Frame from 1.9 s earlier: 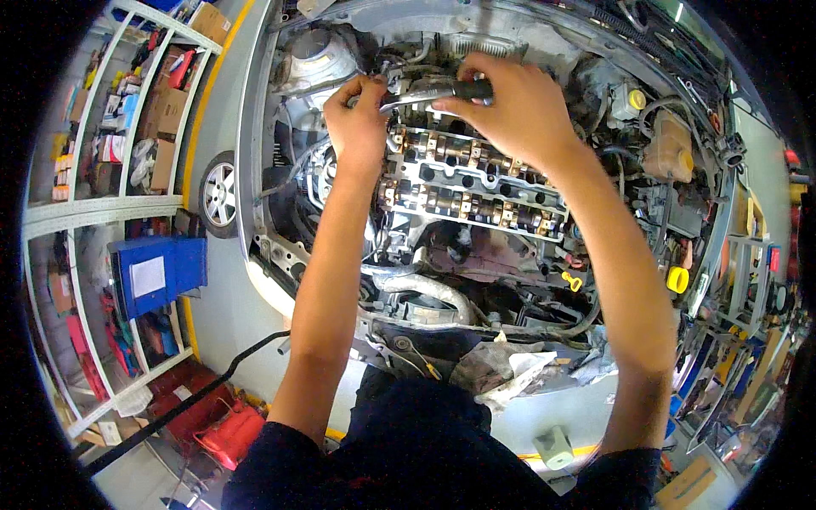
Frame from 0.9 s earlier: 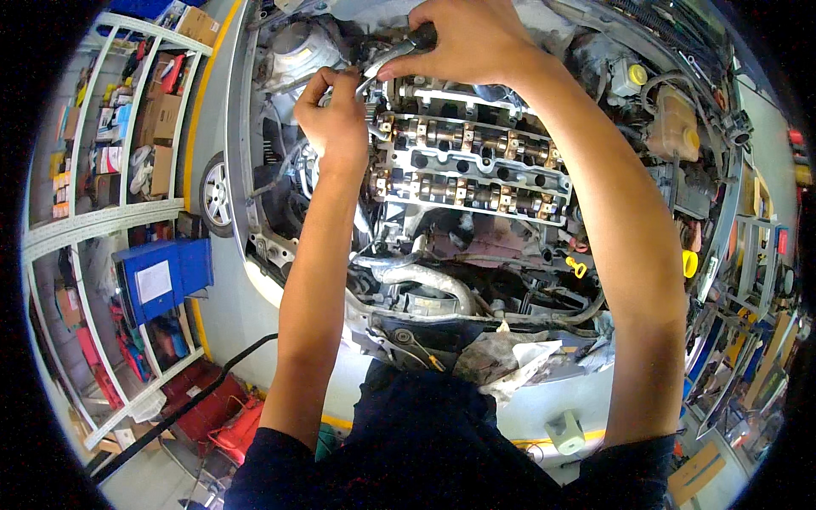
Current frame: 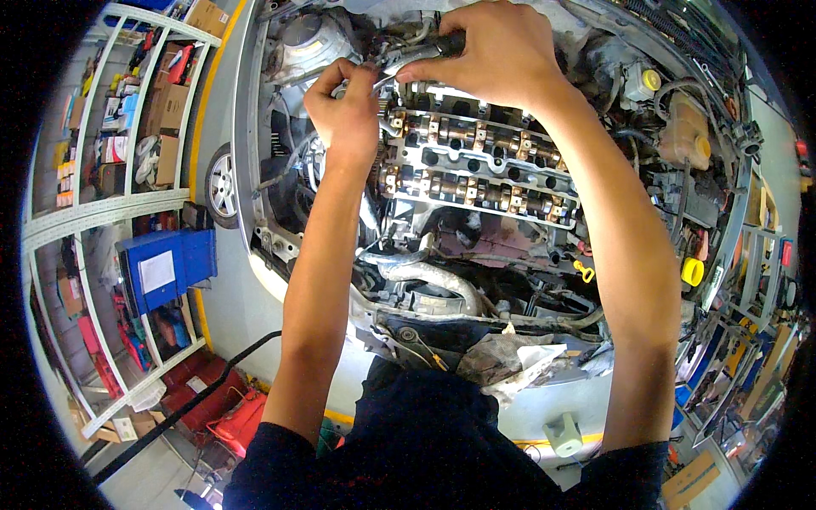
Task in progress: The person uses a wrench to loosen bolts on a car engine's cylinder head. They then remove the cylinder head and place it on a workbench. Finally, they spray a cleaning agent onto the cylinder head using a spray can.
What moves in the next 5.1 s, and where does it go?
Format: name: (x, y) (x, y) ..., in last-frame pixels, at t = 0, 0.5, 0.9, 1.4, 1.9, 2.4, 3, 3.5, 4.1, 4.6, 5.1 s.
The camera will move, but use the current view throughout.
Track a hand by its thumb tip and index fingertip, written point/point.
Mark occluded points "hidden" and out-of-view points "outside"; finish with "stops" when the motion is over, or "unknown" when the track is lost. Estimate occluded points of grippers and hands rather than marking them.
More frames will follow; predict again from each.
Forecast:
ratchet wrench with black grip: (413, 55) (413, 57) (426, 47) (440, 49) (413, 25) (419, 41) (419, 47) (420, 41) (417, 87) (417, 75) (416, 76)
left hand: (367, 66)/(367, 89) (363, 62)/(369, 71) (389, 43)/(387, 59) (408, 40)/(403, 51) (356, 30)/(370, 49) (365, 39)/(376, 45) (383, 60)/(374, 45) (358, 41)/(369, 46) (365, 60)/(371, 65) (361, 71)/(369, 78) (362, 73)/(367, 70)
right hand: (404, 83)/(467, 57) (408, 82)/(454, 40) (425, 68)/(478, 40) (444, 67)/(494, 40) (457, 25)/outside (427, 59)/(468, 41) (424, 66)/(473, 42) (424, 64)/(460, 28) (446, 100)/(473, 89) (416, 94)/(459, 62) (412, 94)/(470, 81)

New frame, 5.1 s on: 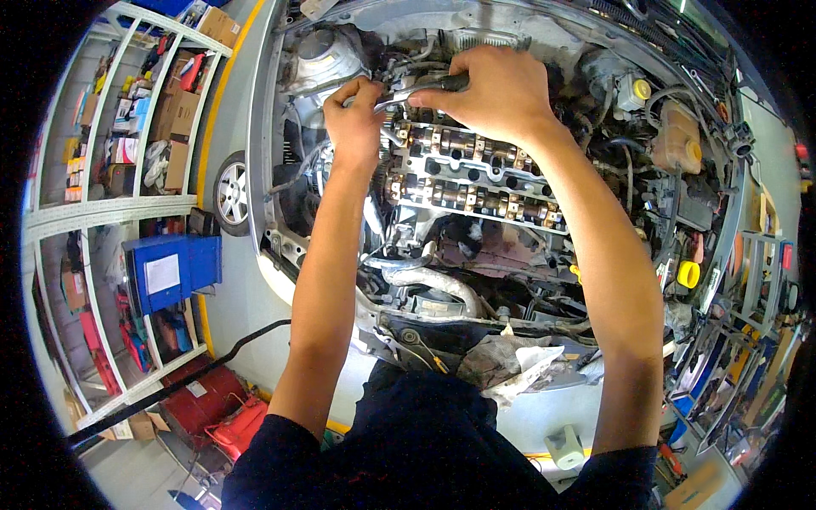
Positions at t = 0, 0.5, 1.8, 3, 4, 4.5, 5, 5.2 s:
left hand: (372, 86)/(377, 83) (373, 76)/(383, 78) (381, 390)/(372, 379) (410, 393)/(411, 376) (491, 492)/(534, 489) outside/(525, 497) (486, 445)/(501, 421) (462, 431)/(481, 413)
right hand: (417, 104)/(468, 93) (436, 101)/(472, 66) (506, 369)/(509, 382) (501, 402)/(515, 387) (559, 479)/(563, 446) (539, 490)/(533, 465) (488, 509)/(494, 471) (428, 476)/(460, 457)

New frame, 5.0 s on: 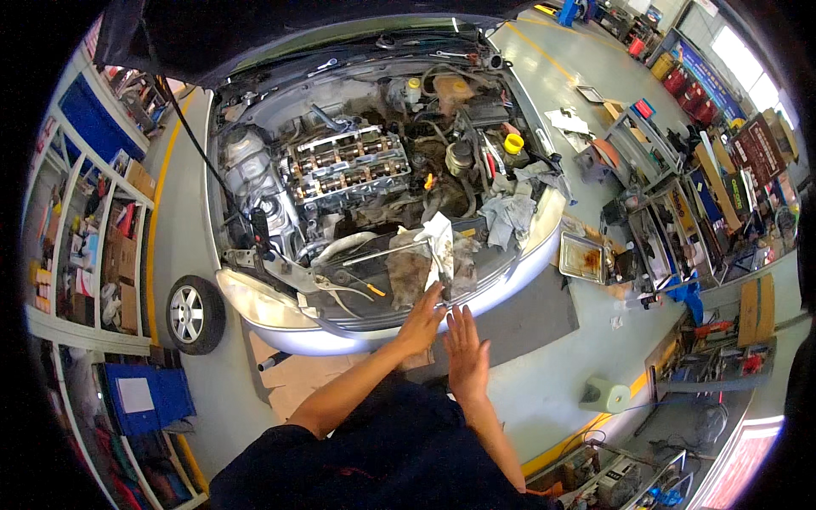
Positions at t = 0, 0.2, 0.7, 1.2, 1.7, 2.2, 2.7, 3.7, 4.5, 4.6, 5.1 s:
black valve cover with copper-colored strip: hidden hidden hidden (705, 232) (705, 232) (705, 232) (705, 232) (705, 232) (701, 242) (699, 244) (688, 247)
left hand: (448, 314)/(444, 289) (417, 310)/(432, 306) (397, 301)/(434, 306) (483, 333)/(495, 363) (496, 301)/(493, 303) (530, 303)/(522, 306) (642, 329)/(637, 331) (665, 294)/(661, 296) (723, 268)/(722, 264) (721, 267)/(720, 262) (714, 264)/(704, 267)
right hand: (488, 340)/(463, 310) (404, 346)/(418, 307) (450, 310)/(428, 304) (505, 339)/(468, 326) (604, 391)/(590, 379) (584, 431)/(579, 426) (566, 411)/(561, 409) (697, 351)/(694, 350) (723, 287)/(721, 286) (723, 277)/(720, 276) (714, 266)/(710, 266)

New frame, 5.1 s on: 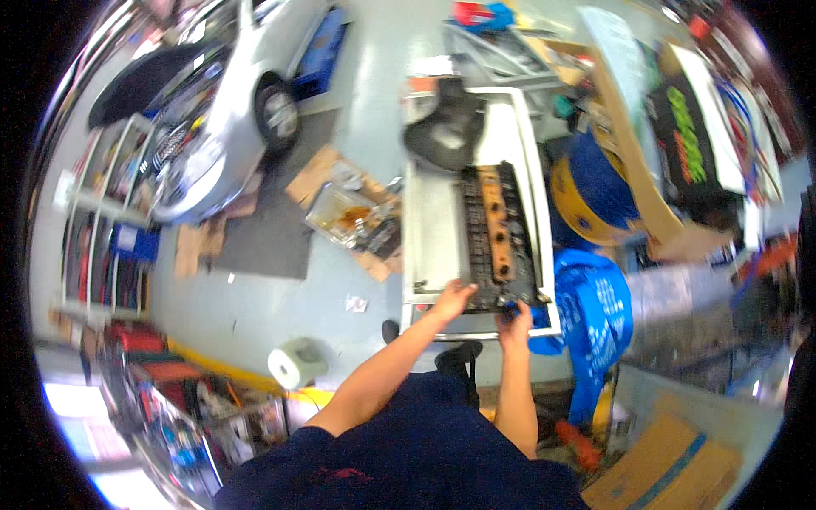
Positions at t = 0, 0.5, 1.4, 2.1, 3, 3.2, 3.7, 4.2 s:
black valve cover with copper-colored strip: (495, 238) (525, 237) (368, 221) (349, 272) (437, 301) (463, 278) stops
left hand: (480, 287)/(465, 284) (494, 278)/(496, 274) (305, 257)/(317, 254) (274, 243)/(279, 245) (315, 258)/(322, 260) (348, 284)/(357, 283) (428, 350)/(427, 332) (427, 352)/(422, 341)
right hand: (524, 302)/(518, 299) (557, 302)/(532, 277) (371, 248)/(361, 236) (325, 309)/(336, 297) (393, 385)/(412, 350) (451, 362)/(452, 326) (474, 361)/(461, 335) (471, 364)/(455, 345)

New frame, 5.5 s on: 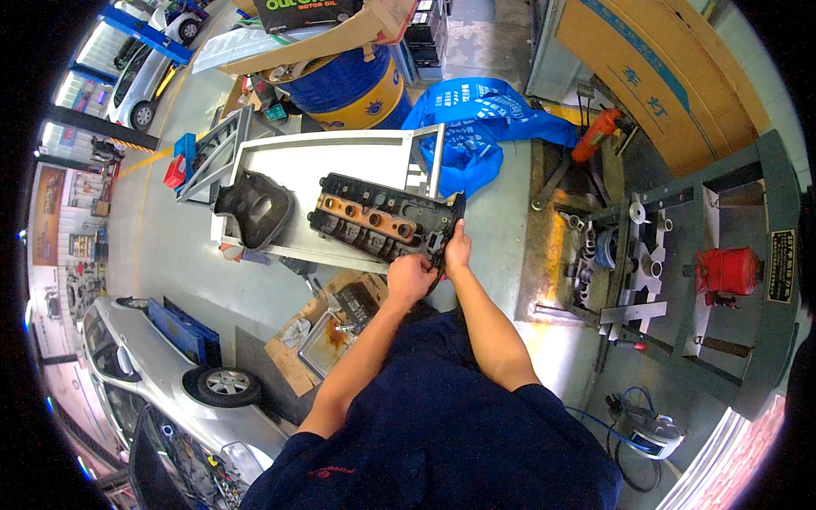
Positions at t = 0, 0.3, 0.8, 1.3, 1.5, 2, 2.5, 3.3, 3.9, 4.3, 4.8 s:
black valve cover with copper-colored strip: (383, 224) (383, 225) (383, 227) (388, 227) (381, 217) (383, 219) (380, 219) (380, 220) (383, 219) (374, 215) (353, 219)
black rubber gasket: hidden hidden hidden hidden hidden hidden hidden hidden hidden (351, 194) (342, 177)
left hand: (435, 271)/(426, 270) (434, 270)/(427, 268) (413, 267)/(409, 261) (316, 225)/(308, 222) (325, 222)/(320, 218) (327, 228)/(323, 223) (325, 216)/(319, 214) (322, 210)/(315, 207) (333, 186)/(325, 185) (320, 182)/(312, 183) (329, 169)/(320, 168)
right hand: (462, 219)/(443, 238) (464, 218)/(445, 233) (467, 227)/(458, 233) (431, 232)/(436, 230) (352, 228)/(357, 209) (352, 222)/(356, 202) (352, 224)/(358, 204) (352, 225)/(357, 205) (352, 221)/(357, 201) (350, 220)/(356, 200) (394, 209)/(412, 194)

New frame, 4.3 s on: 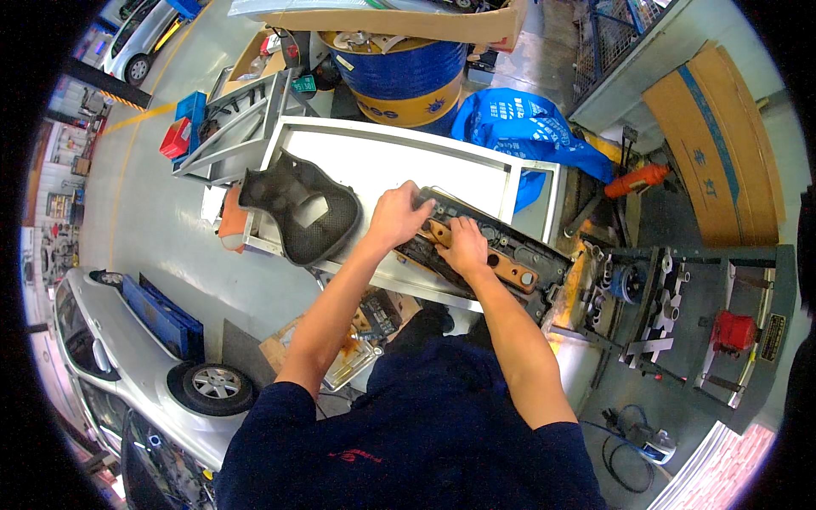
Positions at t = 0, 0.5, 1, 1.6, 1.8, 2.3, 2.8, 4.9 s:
black valve cover with copper-colored strip: (485, 254) (482, 263) (515, 277) (473, 256) (479, 262) (495, 267) (485, 265) (474, 255)
black rubber gasket: (472, 229) (488, 218) (571, 246) (627, 299) (627, 308) (617, 344) (548, 422) hidden
left hand: (433, 206)/(415, 203) (474, 204)/(456, 197) (563, 232)/(546, 224) (641, 258)/(633, 250) (655, 262)/(643, 255) (712, 368)/(689, 339) outside unknown
right hand: (441, 248)/(451, 226) (518, 256)/(539, 242) (537, 270)/(548, 266) (528, 257)/(529, 256) (534, 264)/(554, 253) (535, 290)/(544, 276) (534, 285)/(536, 278) (544, 285)/(545, 278)

